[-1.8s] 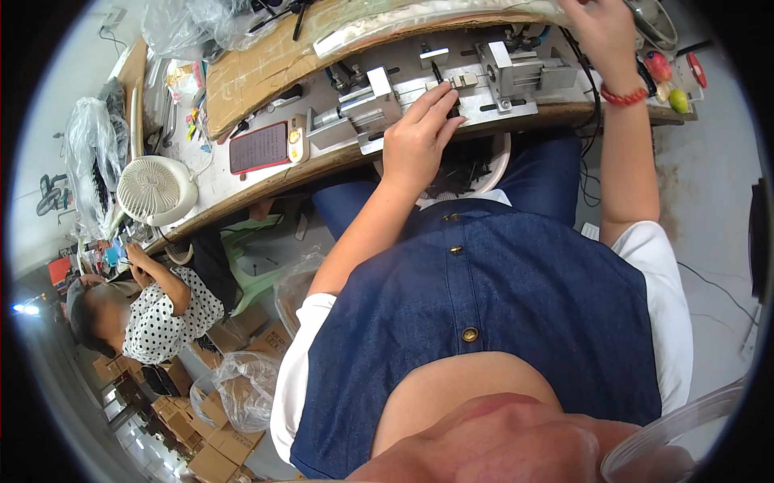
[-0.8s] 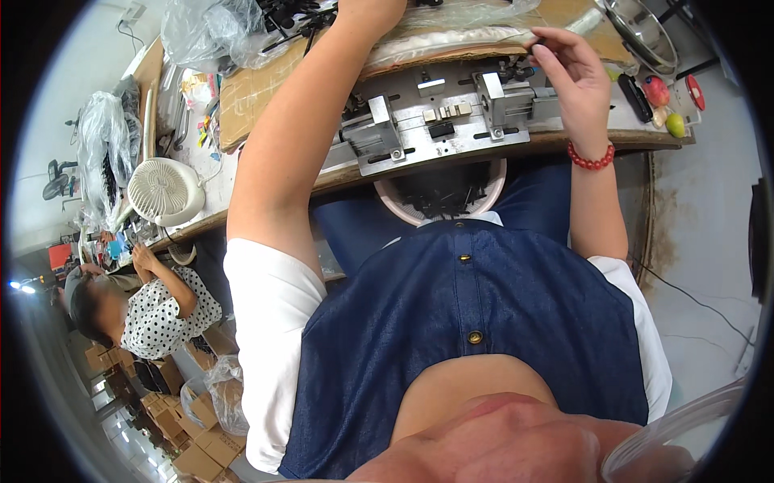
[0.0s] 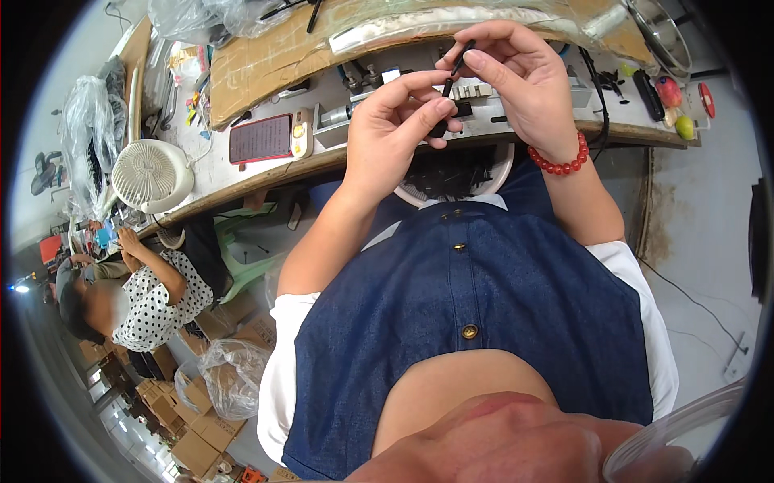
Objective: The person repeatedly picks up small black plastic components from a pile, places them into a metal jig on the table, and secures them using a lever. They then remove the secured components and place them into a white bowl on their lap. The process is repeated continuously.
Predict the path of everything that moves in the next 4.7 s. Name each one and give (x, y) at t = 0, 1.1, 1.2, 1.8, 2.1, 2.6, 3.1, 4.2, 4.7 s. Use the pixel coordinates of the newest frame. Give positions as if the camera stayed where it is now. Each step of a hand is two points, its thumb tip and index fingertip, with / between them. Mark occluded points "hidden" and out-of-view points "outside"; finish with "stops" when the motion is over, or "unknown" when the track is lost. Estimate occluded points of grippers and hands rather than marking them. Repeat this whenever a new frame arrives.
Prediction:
small black plastic tip: (466, 51) (449, 75) (448, 74) (445, 76) hidden hidden hidden hidden hidden
small black plastic tip: hidden hidden hidden hidden hidden (621, 100) (631, 101) (488, 60) (477, 76)
left hand: (443, 102)/(448, 77) (470, 134)/(465, 119) (469, 133)/(464, 118) (459, 127)/(460, 99) (463, 80)/(472, 55) outside outside (458, 102)/(462, 96) (453, 112)/(458, 107)
right hand: (475, 58)/(460, 38) (560, 41)/(553, 25) (565, 43)/(558, 28) (640, 98)/(641, 94) (618, 105)/(624, 104) (619, 100)/(623, 102) (628, 102)/(630, 98) (497, 64)/(486, 42) (481, 80)/(472, 60)

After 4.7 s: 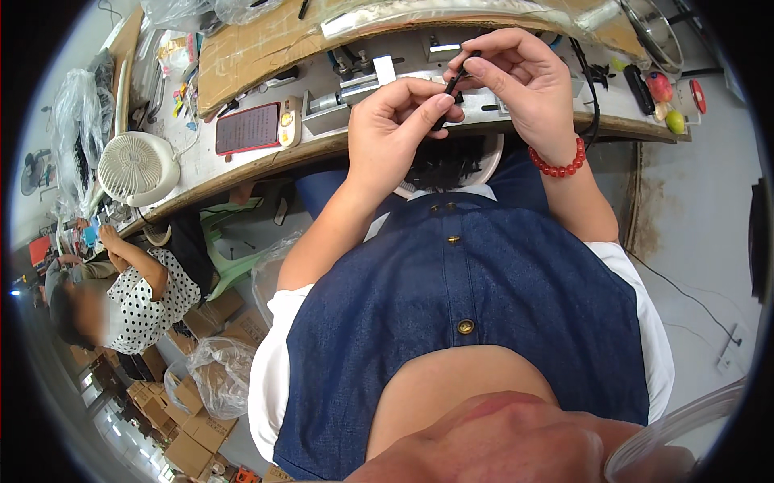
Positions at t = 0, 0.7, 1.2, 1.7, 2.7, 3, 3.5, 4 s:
small black plastic tip: (469, 60) (453, 64) (445, 58) (445, 60) hidden hidden hidden hidden
black plastic rod with knob: hidden hidden hidden hidden hidden hidden outside (424, 89)
left hand: (444, 97)/(450, 93) (444, 97)/(441, 86) (456, 123)/(454, 97) (461, 117)/(459, 101) outside outside (376, 19)/(367, 4) (433, 127)/(431, 102)
right hand: (474, 64)/(465, 45) (459, 50)/(447, 28) outside outside (460, 117)/(454, 105) (457, 115)/(458, 95) outside outside

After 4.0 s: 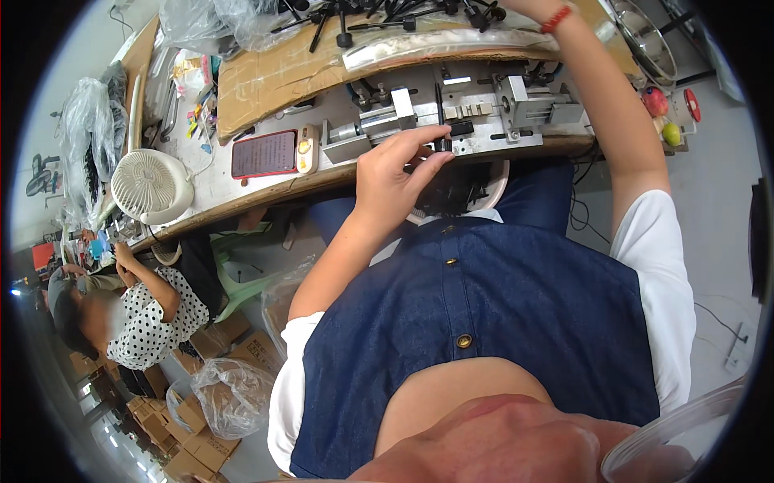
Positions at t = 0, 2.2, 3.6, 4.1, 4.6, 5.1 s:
black plastic rod with knob: hidden hidden (415, 50) (464, 111) hidden hidden
black plastic rod with knob: hidden hidden hidden hidden (480, 116) (462, 115)
left hand: (449, 155)/(449, 131) (463, 148)/(465, 133) (423, 76)/(414, 52) (474, 142)/(474, 127) (467, 12)/(449, 5) (459, 32)/(450, 19)
right hand: outside (490, 14)/(498, 3) (478, 114)/(481, 96) (485, 12)/(484, 2) (490, 147)/(488, 131) (472, 138)/(472, 122)

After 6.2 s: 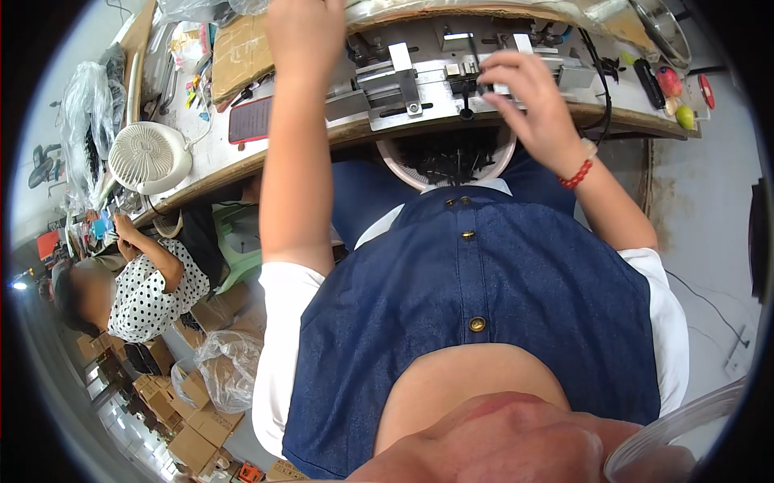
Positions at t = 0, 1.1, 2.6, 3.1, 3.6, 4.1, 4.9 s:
black plastic rod with knob: hidden hidden hidden hidden hidden (379, 3) (458, 72)
left hand: outside (463, 107)/(468, 92) (452, 97)/(457, 81) (471, 105)/(472, 85) outside (389, 26)/(381, 8) (469, 105)/(474, 80)
right hand: (488, 97)/(486, 78) outside outside outside (480, 108)/(471, 94) (484, 8)/outside outside

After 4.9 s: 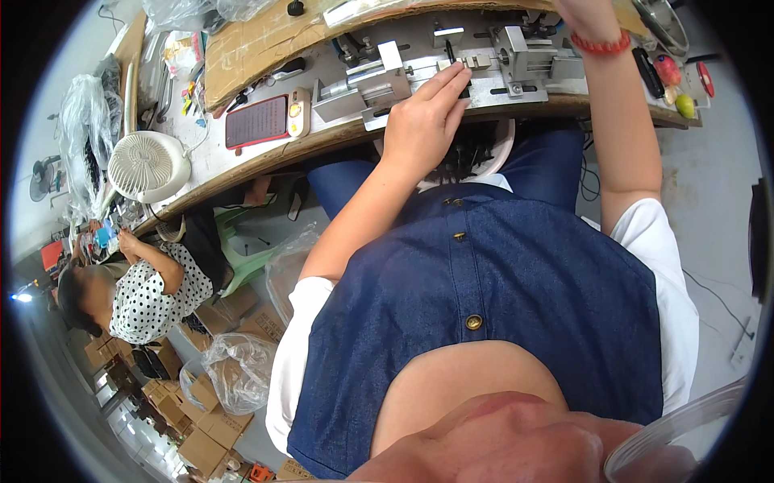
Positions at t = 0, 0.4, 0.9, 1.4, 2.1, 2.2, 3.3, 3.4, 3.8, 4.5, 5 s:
black plastic rod with knob: (295, 7) (293, 10) (371, 12) (455, 65) hidden hidden hidden hidden hidden hidden hidden
black plastic rod with knob: hidden hidden hidden hidden hidden hidden hidden hidden hidden (409, 8) (455, 79)
left hand: (467, 100)/(471, 75) (307, 5)/outside (386, 45)/(381, 24) (466, 100)/(467, 85) outside outside (468, 101)/(469, 85) (465, 99)/(470, 79) outside (426, 45)/(428, 20) (462, 115)/(467, 94)
right hand: outside (482, 104)/(476, 88) (470, 79)/(467, 60) outside (479, 102)/(466, 88) (478, 101)/(465, 88) outside outside (478, 105)/(473, 90) outside outside

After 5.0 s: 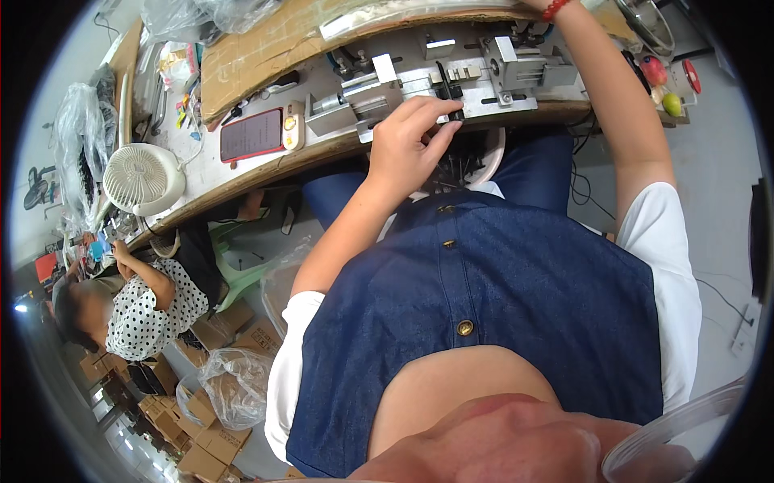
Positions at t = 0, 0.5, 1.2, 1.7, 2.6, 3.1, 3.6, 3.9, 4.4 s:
black plastic rod with knob: hidden hidden hidden (459, 83) (460, 101) hidden hidden hidden hidden
black plastic rod with knob: hidden hidden hidden hidden (431, 66) (446, 77) (446, 74) (449, 104) hidden
left hand: (454, 125)/(458, 104) (455, 110)/(458, 96) (431, 56)/(442, 33) outside (439, 102)/(438, 77) (461, 110)/(458, 96) (457, 110)/(454, 84) (411, 57)/(418, 34) (345, 2)/outside
right hand: outside outside outside (470, 115)/(464, 100) outside outside (602, 68)/(606, 63) (602, 32)/(602, 24) outside

